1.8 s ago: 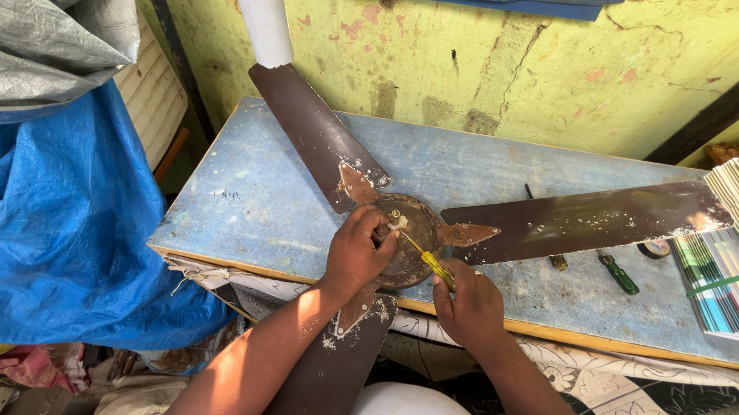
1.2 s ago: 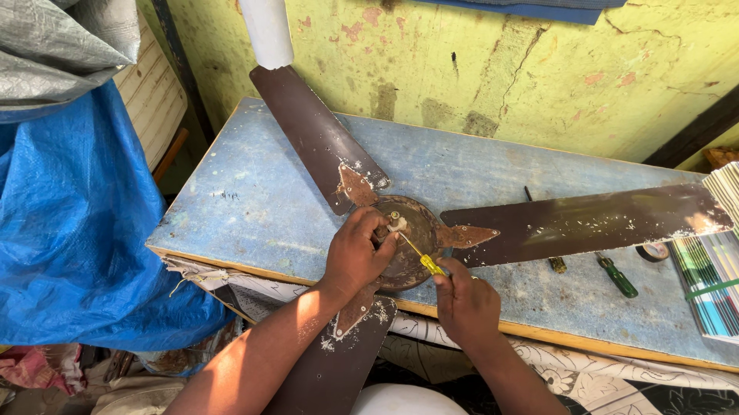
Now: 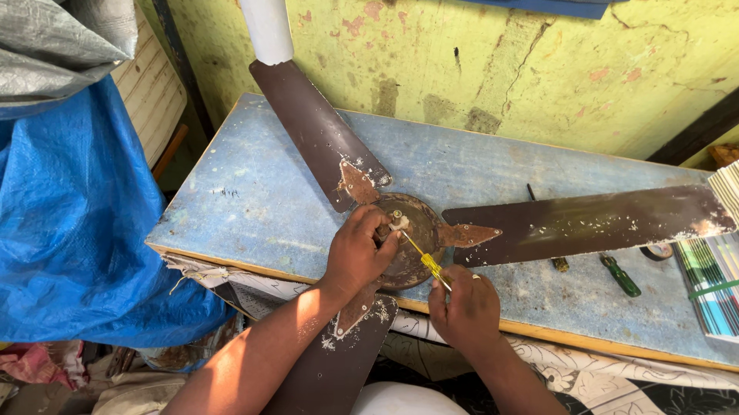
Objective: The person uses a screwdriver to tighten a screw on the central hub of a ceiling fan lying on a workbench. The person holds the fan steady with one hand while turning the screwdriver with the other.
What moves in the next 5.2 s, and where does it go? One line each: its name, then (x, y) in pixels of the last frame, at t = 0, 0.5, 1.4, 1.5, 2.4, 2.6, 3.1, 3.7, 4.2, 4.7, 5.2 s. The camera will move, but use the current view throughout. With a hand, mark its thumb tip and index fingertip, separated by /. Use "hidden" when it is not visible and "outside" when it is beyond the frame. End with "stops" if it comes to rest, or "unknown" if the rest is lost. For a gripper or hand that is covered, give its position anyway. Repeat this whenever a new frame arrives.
right hand: (436, 284)/(446, 273) (431, 278)/(448, 273) (423, 281)/(441, 279) (436, 280)/(447, 272) (437, 279)/(438, 262) (438, 280)/(435, 264) (442, 283)/(430, 270) (439, 289)/(427, 273) (430, 277)/(433, 262) (427, 283)/(440, 267) (448, 284)/(454, 268)

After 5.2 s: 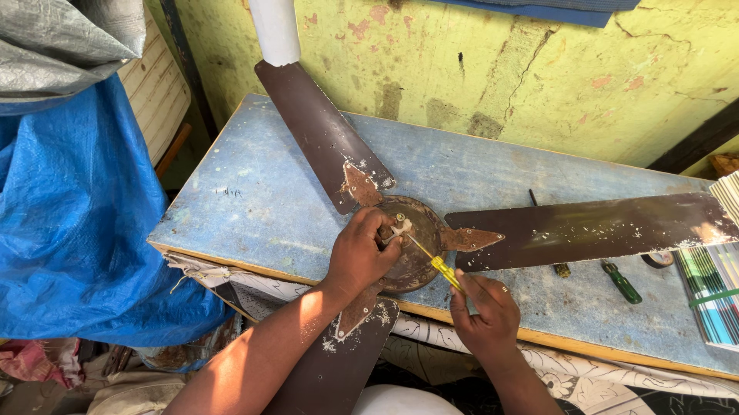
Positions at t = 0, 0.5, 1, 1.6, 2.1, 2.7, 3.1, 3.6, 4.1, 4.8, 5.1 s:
right hand: (451, 287)/(457, 271) (444, 287)/(447, 272) (443, 286)/(448, 268) (438, 288)/(443, 273) (438, 287)/(440, 274) (440, 285)/(442, 274) (437, 285)/(440, 274) (427, 284)/(428, 274) (432, 285)/(426, 272) (433, 284)/(440, 271) (429, 281)/(450, 294)

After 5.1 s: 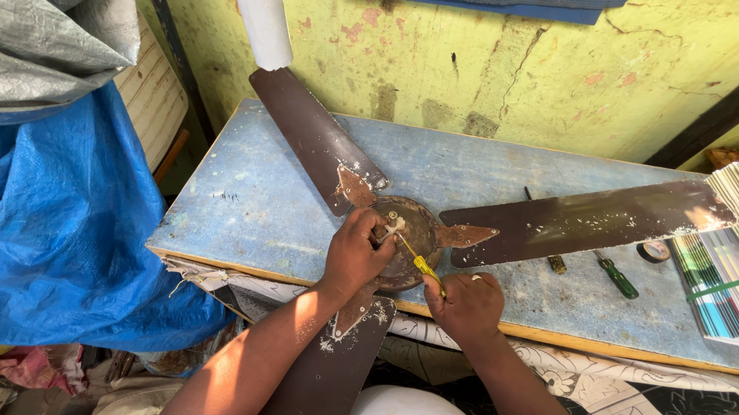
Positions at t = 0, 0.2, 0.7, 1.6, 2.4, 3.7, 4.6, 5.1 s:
right hand: (425, 280)/(446, 293) (436, 267)/(450, 292) (437, 278)/(439, 261) (434, 274)/(438, 259) (431, 278)/(435, 264) (429, 277)/(440, 268) (439, 284)/(437, 268) (437, 285)/(432, 268)

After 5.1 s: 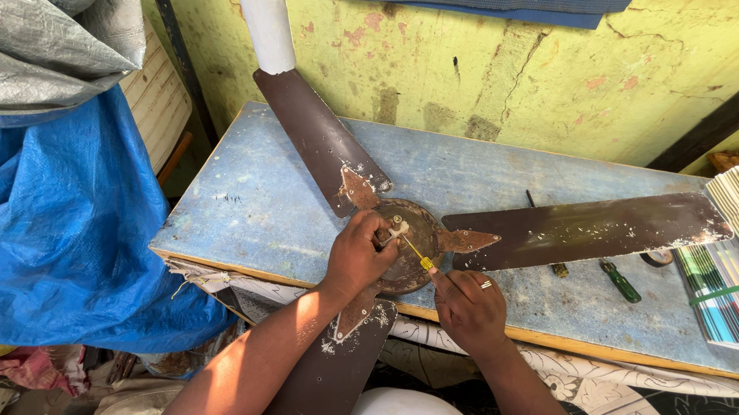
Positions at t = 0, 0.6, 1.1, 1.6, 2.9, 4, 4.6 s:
right hand: (439, 286)/(433, 269) (436, 286)/(431, 269) (431, 276)/(438, 276) (435, 285)/(440, 271) (420, 293)/(428, 281) (429, 276)/(446, 288) (427, 284)/(444, 269)

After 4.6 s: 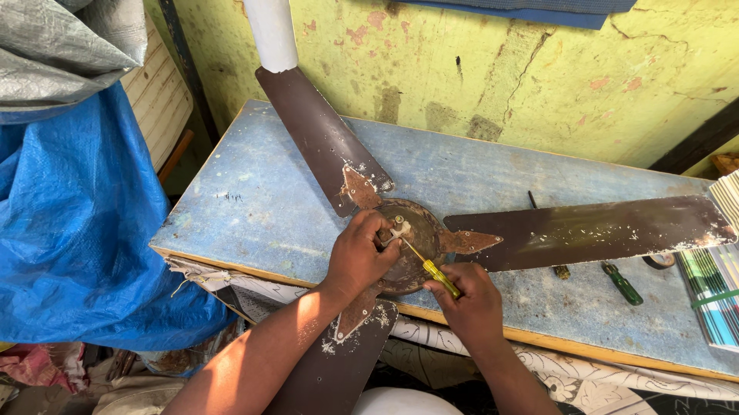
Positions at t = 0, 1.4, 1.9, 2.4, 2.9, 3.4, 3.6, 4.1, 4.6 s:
right hand: (428, 284)/(446, 269) (426, 281)/(431, 264) (423, 279)/(428, 264) (420, 280)/(429, 279) (440, 264)/(443, 263) (427, 276)/(428, 268) stops

